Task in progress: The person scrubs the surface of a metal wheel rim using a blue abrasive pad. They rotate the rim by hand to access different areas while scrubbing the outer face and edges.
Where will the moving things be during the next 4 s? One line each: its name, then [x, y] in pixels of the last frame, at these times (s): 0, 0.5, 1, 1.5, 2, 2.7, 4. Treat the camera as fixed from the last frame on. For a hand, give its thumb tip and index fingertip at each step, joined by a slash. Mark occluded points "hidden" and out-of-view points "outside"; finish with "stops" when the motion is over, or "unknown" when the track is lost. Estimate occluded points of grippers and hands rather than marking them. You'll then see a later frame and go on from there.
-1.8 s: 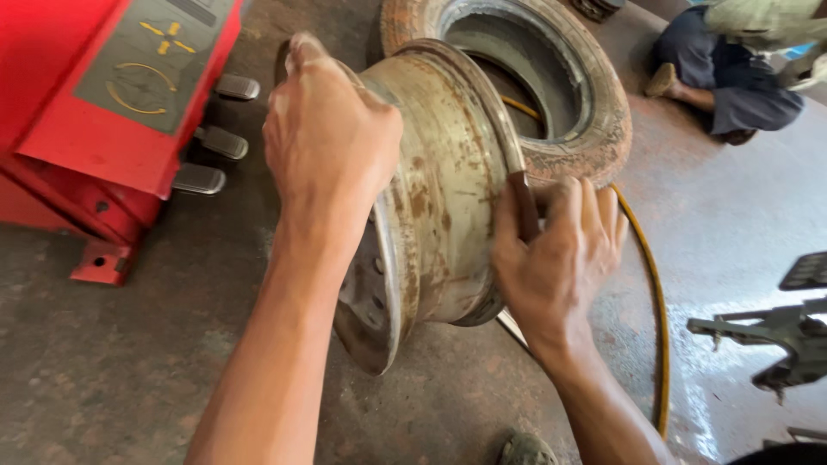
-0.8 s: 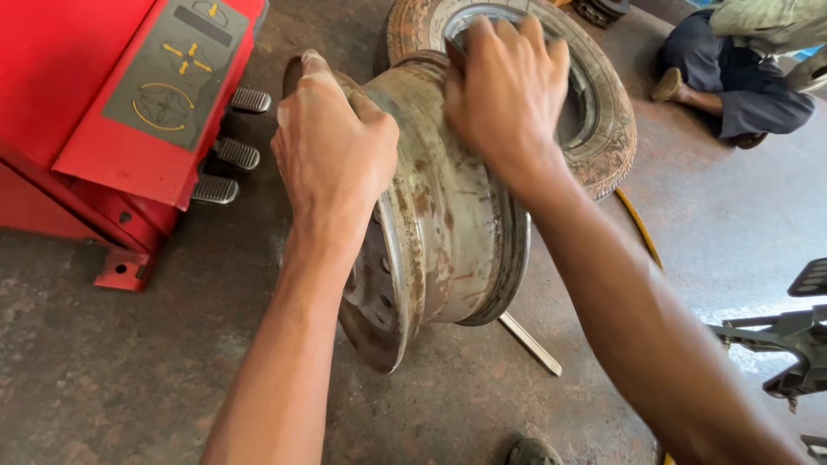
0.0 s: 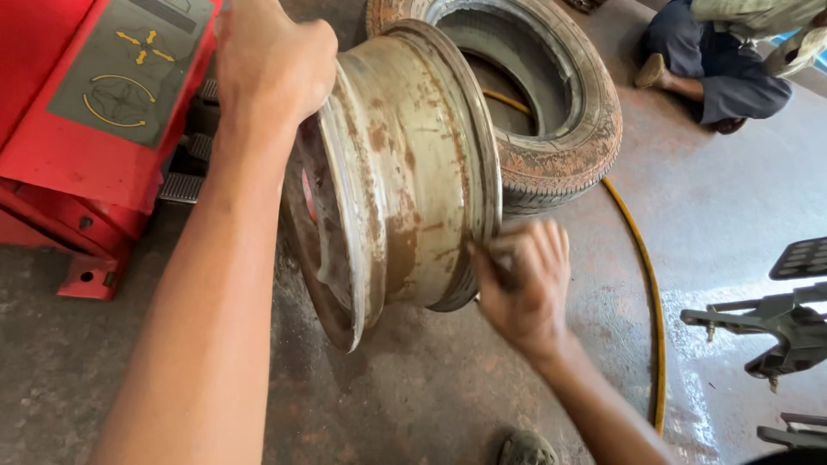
rusty metal wheel rim: [388, 181] [388, 177] [395, 172] [402, 167] [392, 161] [401, 160] [391, 161]
blue and brown abrasive pad: [496, 262] [471, 114] [447, 62] [458, 91] [465, 179] [520, 17] [442, 65]
left hand: [302, 28]/[281, 15] [374, 264]/[346, 259] [345, 100]/[319, 119] [339, 63]/[307, 76] [341, 46]/[312, 53] [340, 46]/[312, 19] [350, 79]/[294, 31]
right hand: [480, 240]/[498, 245] [489, 97]/[450, 81] [463, 63]/[431, 54] [460, 88]/[445, 79] [469, 134]/[456, 133] [513, 36]/[497, 7] [428, 63]/[444, 71]

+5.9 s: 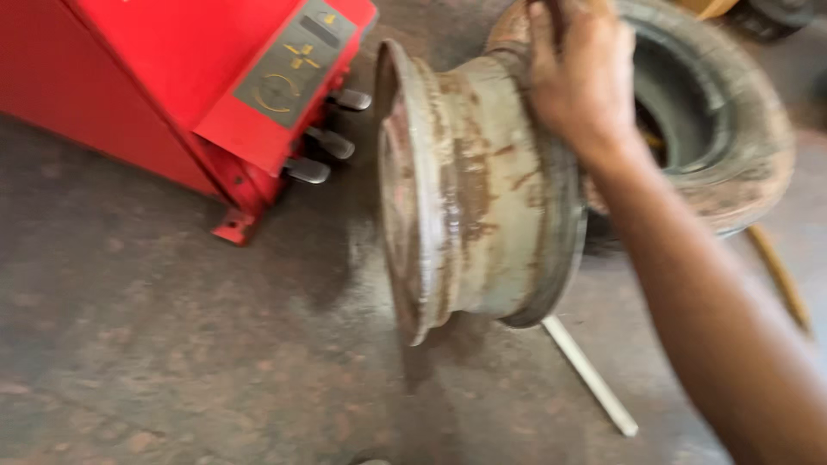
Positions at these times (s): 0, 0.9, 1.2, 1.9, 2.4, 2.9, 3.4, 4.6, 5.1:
rusty metal wheel rim: [478, 191] [463, 203] [471, 203] [480, 180] [476, 172] [481, 180] [479, 178] [478, 157] [487, 165]
blue and brown abrasive pad: [556, 18] [539, 15] [581, 97] [547, 77] [551, 115] [516, 56] [515, 64] [539, 79] [541, 176]
left hand: [183, 360]/[131, 346] [139, 310]/[88, 297] [266, 212]/[213, 181] [451, 91]/[424, 73] [449, 90]/[418, 62] [452, 97]/[422, 71] [449, 94]/[421, 69] [447, 193]/[433, 195] [462, 154]/[444, 165]
right hand: outside [535, 9]/[551, 17] [569, 98]/[579, 91] [534, 89]/[548, 92] [542, 108]/[557, 108] [516, 67]/[541, 75] [512, 85]/[530, 89] [526, 96]/[524, 76] [553, 174]/[556, 149]

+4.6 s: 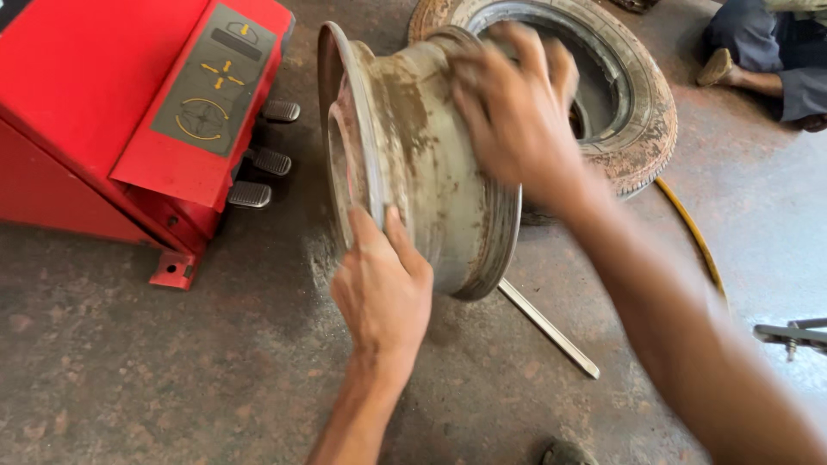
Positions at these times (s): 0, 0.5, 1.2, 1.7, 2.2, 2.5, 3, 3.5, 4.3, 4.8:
rusty metal wheel rim: [419, 165] [431, 174] [430, 163] [427, 154] [421, 139] [435, 176] [440, 171] [441, 181] [443, 201] [451, 204]
blue and brown abrasive pad: [468, 78] [489, 180] [472, 60] [500, 164] [450, 13] [500, 160] [482, 76] [472, 63] [511, 167] [474, 84]
left hand: [396, 213]/[380, 216] [405, 171]/[386, 183] [393, 110]/[366, 115] [390, 91]/[370, 109] [399, 165]/[378, 175] [402, 147]/[388, 173] [404, 145]/[365, 126] [402, 129]/[363, 117] [410, 180]/[384, 176] [403, 143]/[367, 105]
right hand: [458, 97]/[451, 75] [500, 177]/[498, 149] [482, 83]/[482, 71] [488, 171]/[485, 144] [461, 30]/[473, 29] [493, 159]/[488, 134] [486, 95]/[491, 87] [485, 77]/[491, 69] [498, 158]/[502, 132] [479, 92]/[489, 88]

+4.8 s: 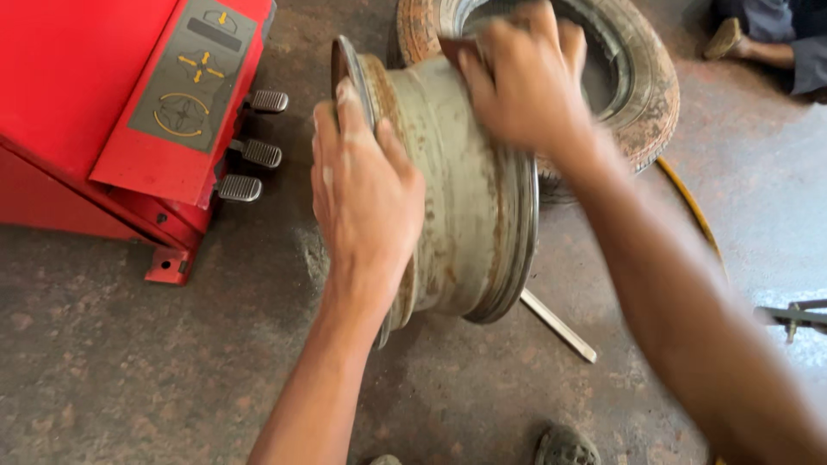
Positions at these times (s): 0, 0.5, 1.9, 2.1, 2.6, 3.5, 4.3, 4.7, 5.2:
rusty metal wheel rim: [437, 187] [436, 175] [431, 154] [433, 144] [440, 135] [436, 164] [446, 181] [438, 183] [437, 182]
blue and brown abrasive pad: [460, 54] [485, 72] [469, 91] [448, 44] [494, 88] [608, 71] [494, 65] [443, 38] [463, 39]
left hand: [381, 123]/[341, 82] [391, 133]/[349, 94] [378, 105]/[351, 93] [377, 113]/[350, 102] [381, 117]/[353, 101] [565, 180]/[487, 125] [393, 82]/[350, 28] [384, 97]/[341, 49] [378, 52]/[346, 33]
right hand: [466, 63]/[478, 58] [491, 97]/[499, 67] [478, 86]/[465, 83] [481, 51]/[458, 51] [498, 65]/[473, 70] [611, 83]/[593, 58] [491, 72]/[503, 64] [440, 48]/[449, 46] [469, 68]/[462, 51]

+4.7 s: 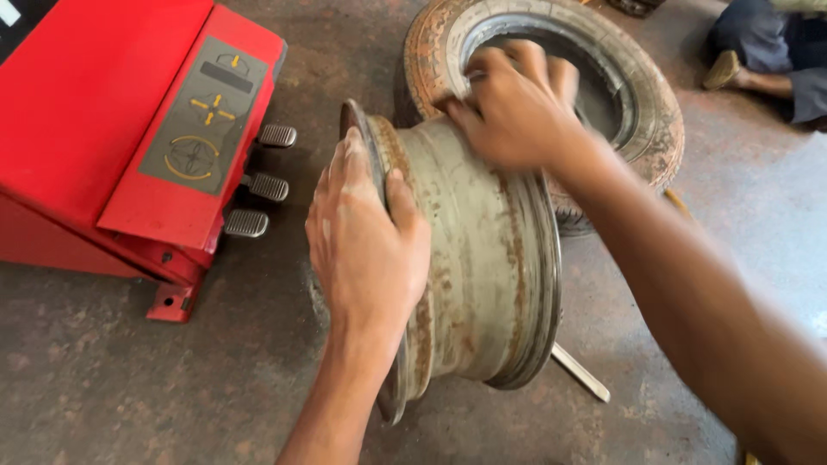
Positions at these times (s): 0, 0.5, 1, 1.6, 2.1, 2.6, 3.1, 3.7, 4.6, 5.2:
rusty metal wheel rim: [452, 258] [450, 250] [451, 237] [454, 245] [455, 239] [453, 242] [449, 238] [449, 240] [455, 222] [448, 219]
blue and brown abrasive pad: [452, 103] [473, 110] [494, 244] [446, 201] [445, 248] [400, 110] [411, 88] [396, 124] [463, 173] [473, 239]
left hand: [395, 176]/[351, 128] [388, 128]/[356, 106] [373, 104]/[340, 89] [377, 120]/[355, 89] [375, 119]/[357, 82] [367, 121]/[356, 85] [358, 112]/[348, 84] [359, 102]/[351, 75] [378, 100]/[349, 87] [376, 99]/[340, 81]
right hand: [449, 115]/[458, 109] [480, 139]/[472, 119] [474, 267]/[486, 244] [425, 201]/[437, 185] [422, 221]/[435, 214] [393, 135]/[409, 118] [401, 101]/[413, 79] [444, 172]/[392, 125] [437, 243]/[433, 169] [426, 277]/[429, 209]

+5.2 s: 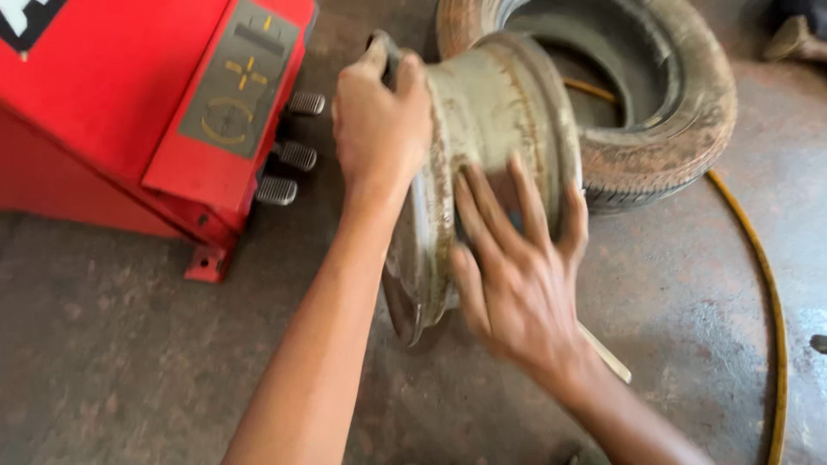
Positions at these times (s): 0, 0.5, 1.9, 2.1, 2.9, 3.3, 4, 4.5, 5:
rusty metal wheel rim: [478, 183] [476, 191] [471, 173] [469, 174] [479, 180] [477, 174] [476, 172] [468, 179] [470, 168]
blue and brown abrasive pad: [501, 196] [499, 133] [471, 166] [464, 200] [458, 156] [460, 166] [464, 224] [451, 135] [444, 82]
left hand: [414, 58]/[379, 42] [411, 61]/[375, 53] [396, 43]/[392, 65] [396, 42]/[397, 70] [402, 51]/[370, 42] [402, 45]/[373, 34] [398, 45]/[384, 45] [391, 52]/[385, 56] [437, 183]/[396, 163]
right hand: [453, 230]/[460, 167] [450, 192]/[464, 134] [464, 197]/[470, 137] [465, 199]/[464, 161] [458, 138]/[464, 134] [461, 146]/[459, 140] [452, 170]/[459, 163] [461, 122]/[465, 125] [438, 54]/[435, 46]

